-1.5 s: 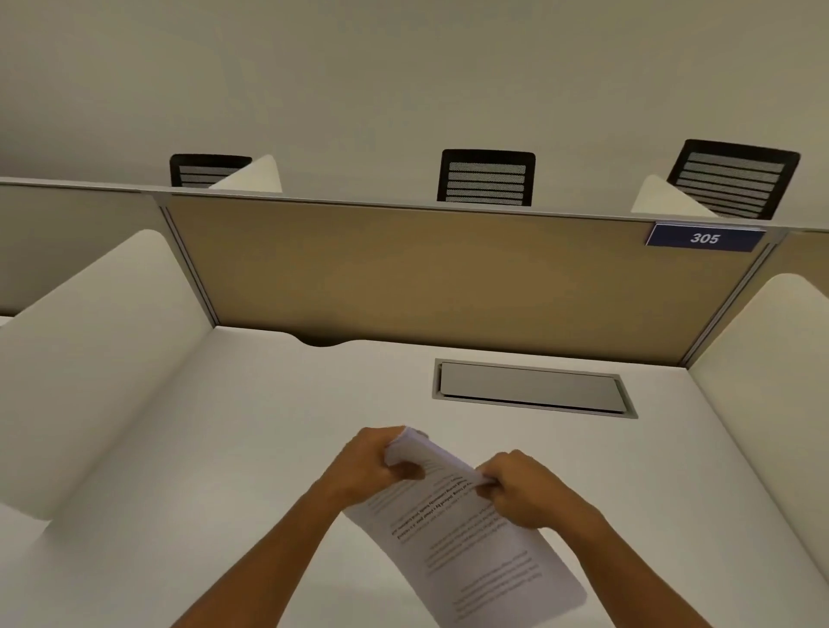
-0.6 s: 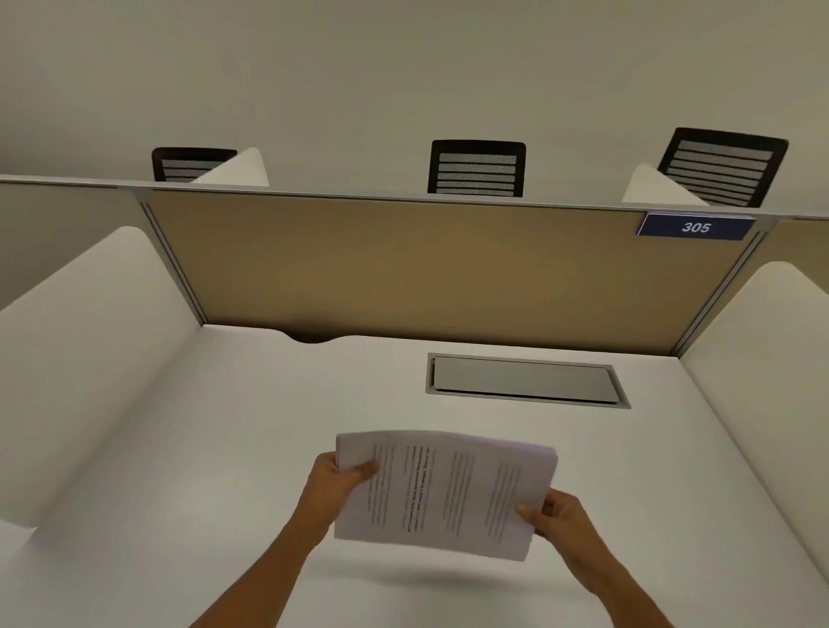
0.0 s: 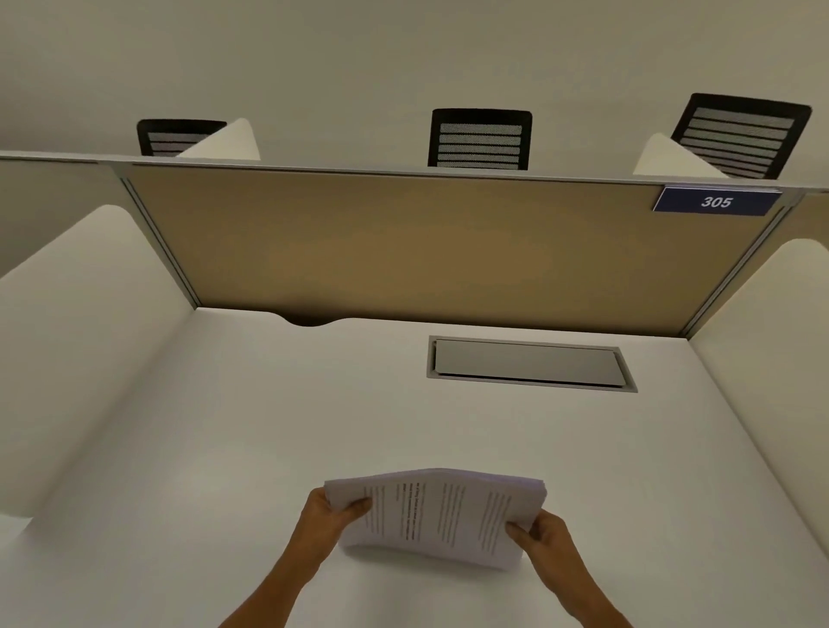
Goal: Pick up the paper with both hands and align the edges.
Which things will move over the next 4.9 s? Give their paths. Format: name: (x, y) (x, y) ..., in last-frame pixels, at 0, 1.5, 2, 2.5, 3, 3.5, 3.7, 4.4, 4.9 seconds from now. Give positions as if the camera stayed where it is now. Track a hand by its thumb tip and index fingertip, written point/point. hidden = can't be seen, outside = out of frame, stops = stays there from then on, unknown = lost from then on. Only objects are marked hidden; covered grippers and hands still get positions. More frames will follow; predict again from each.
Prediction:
stack of printed white paper: (434, 515) (433, 524) (434, 527) (434, 511) (433, 496) (435, 493) (437, 498) (432, 494) (428, 505)
left hand: (370, 504)/(369, 492) (364, 529)/(365, 512) (364, 526)/(365, 509) (367, 519)/(366, 501) (367, 522)/(366, 506) (370, 525)/(367, 509) (370, 528)/(368, 510) (368, 532)/(370, 522) (354, 537)/(330, 497)
right hand: (509, 528)/(502, 514) (511, 522)/(506, 518) (509, 531)/(506, 517) (510, 524)/(508, 503) (507, 520)/(504, 501) (507, 525)/(506, 505) (506, 534)/(506, 510) (502, 526)/(498, 513) (500, 482)/(489, 487)

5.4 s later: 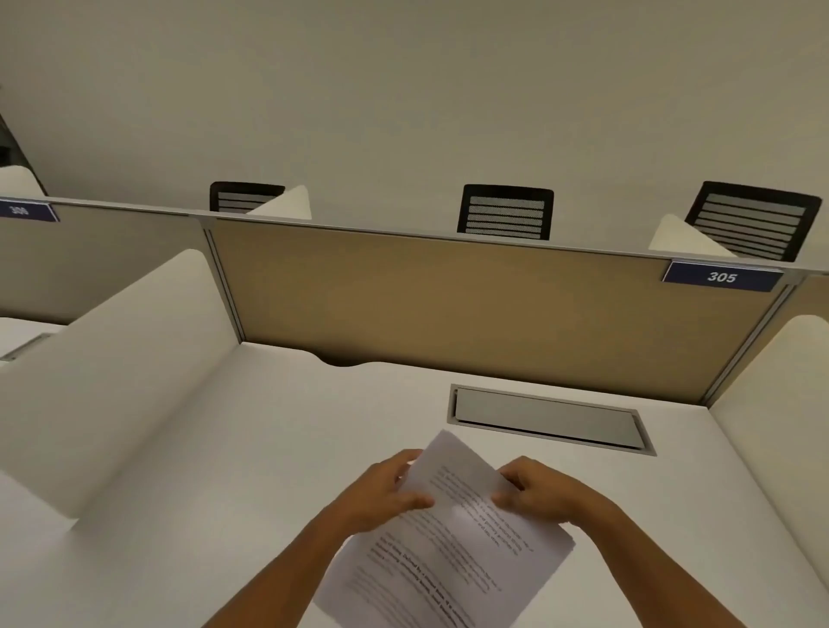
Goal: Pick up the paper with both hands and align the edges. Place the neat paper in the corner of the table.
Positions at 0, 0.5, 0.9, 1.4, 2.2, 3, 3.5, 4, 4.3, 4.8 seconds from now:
stack of printed white paper: (444, 544) (445, 517) (452, 544) (449, 534) (453, 536) (415, 528) (350, 518) (284, 463) (267, 437) (251, 404)
left hand: (438, 497)/(433, 460) (407, 493)/(411, 483) (419, 519)/(417, 507) (413, 515)/(409, 494) (422, 514)/(419, 512) (376, 501)/(350, 459) (308, 486)/(292, 454) (244, 436)/(238, 415) (222, 429)/(229, 414) (210, 410)/(211, 399)
right hand: (492, 493)/(485, 504) (511, 485)/(501, 473) (493, 516)/(483, 510) (486, 528)/(479, 514) (490, 526)/(483, 511) (459, 509)/(482, 465) (394, 492)/(420, 449) (327, 442)/(341, 424) (307, 421)/(312, 415) (287, 390)/(284, 390)

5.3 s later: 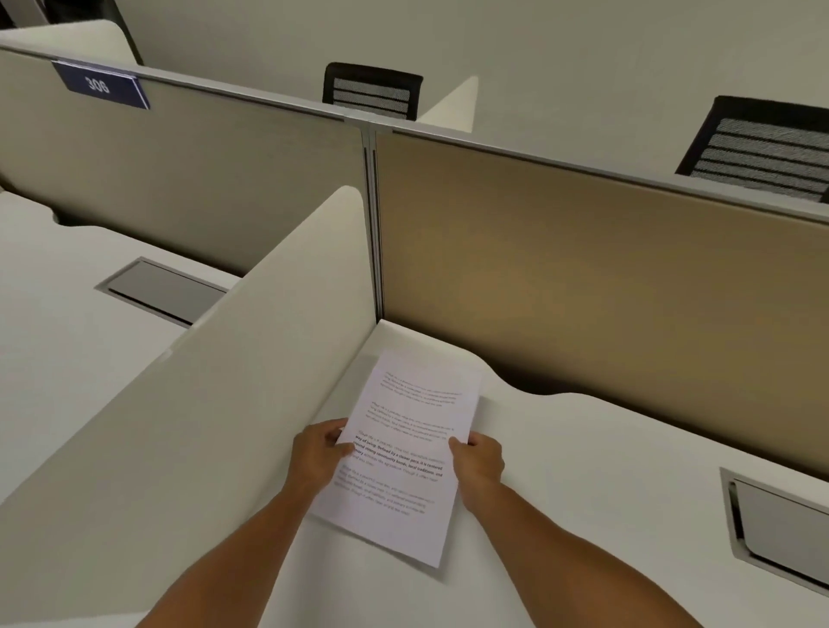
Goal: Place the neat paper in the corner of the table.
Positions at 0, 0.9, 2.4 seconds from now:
left hand: (350, 453)/(355, 424) (367, 432)/(349, 410) (375, 436)/(347, 409)
right hand: (453, 442)/(447, 448) (457, 442)/(463, 428) (461, 437)/(482, 421)

